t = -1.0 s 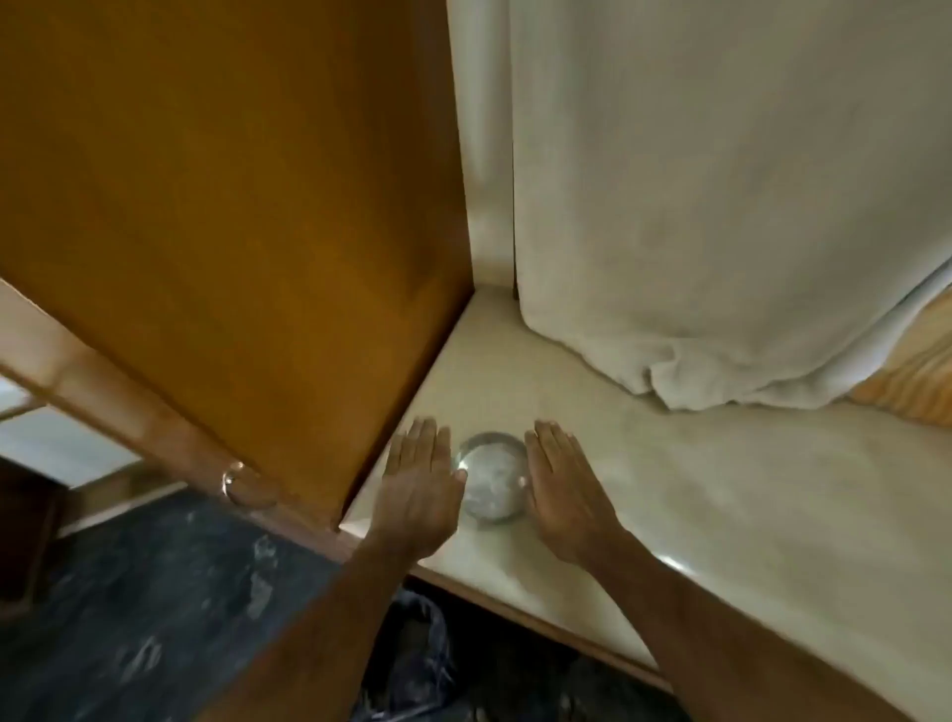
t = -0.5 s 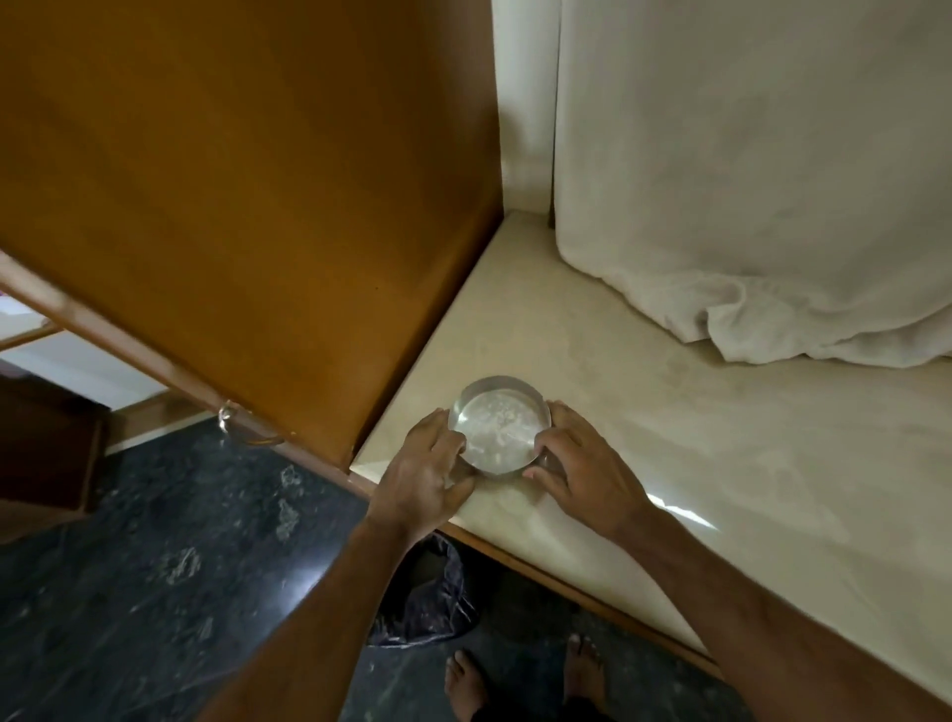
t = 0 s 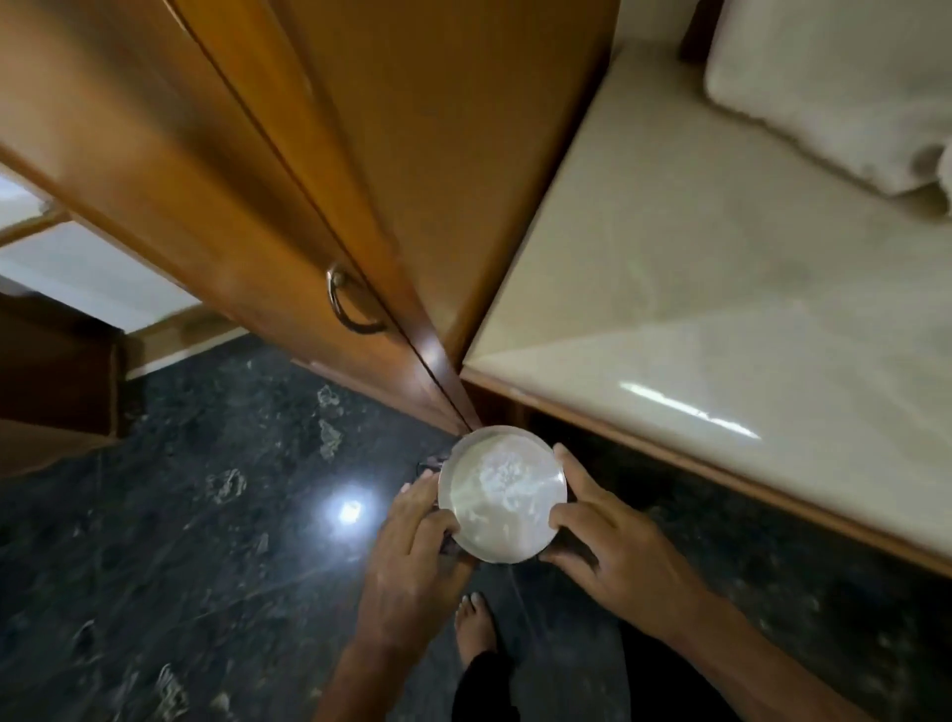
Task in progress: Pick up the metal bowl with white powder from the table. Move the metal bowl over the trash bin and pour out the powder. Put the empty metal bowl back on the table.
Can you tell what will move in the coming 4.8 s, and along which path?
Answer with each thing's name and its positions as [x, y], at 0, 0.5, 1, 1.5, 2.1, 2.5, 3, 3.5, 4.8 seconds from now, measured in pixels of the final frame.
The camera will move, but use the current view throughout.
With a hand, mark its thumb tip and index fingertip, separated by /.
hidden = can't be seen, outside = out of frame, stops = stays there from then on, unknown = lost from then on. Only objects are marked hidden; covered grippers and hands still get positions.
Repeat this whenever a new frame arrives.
small round metal bowl: [503, 494] [494, 497] [492, 477] [491, 475] [494, 488] [497, 484] [499, 487] [495, 489] [500, 495]
left hand: [482, 549]/[457, 521] [480, 517]/[474, 488] [479, 464]/[482, 470] [465, 483]/[483, 479] [468, 486]/[487, 486] [473, 485]/[489, 483] [469, 485]/[488, 486] [469, 486]/[489, 486] [491, 516]/[474, 478]
right hand: [538, 559]/[552, 528] [513, 520]/[514, 496] [487, 487]/[511, 446] [487, 523]/[479, 476] [474, 512]/[492, 467] [462, 534]/[474, 484] [475, 511]/[499, 467] [472, 544]/[481, 489] [542, 476]/[527, 450]

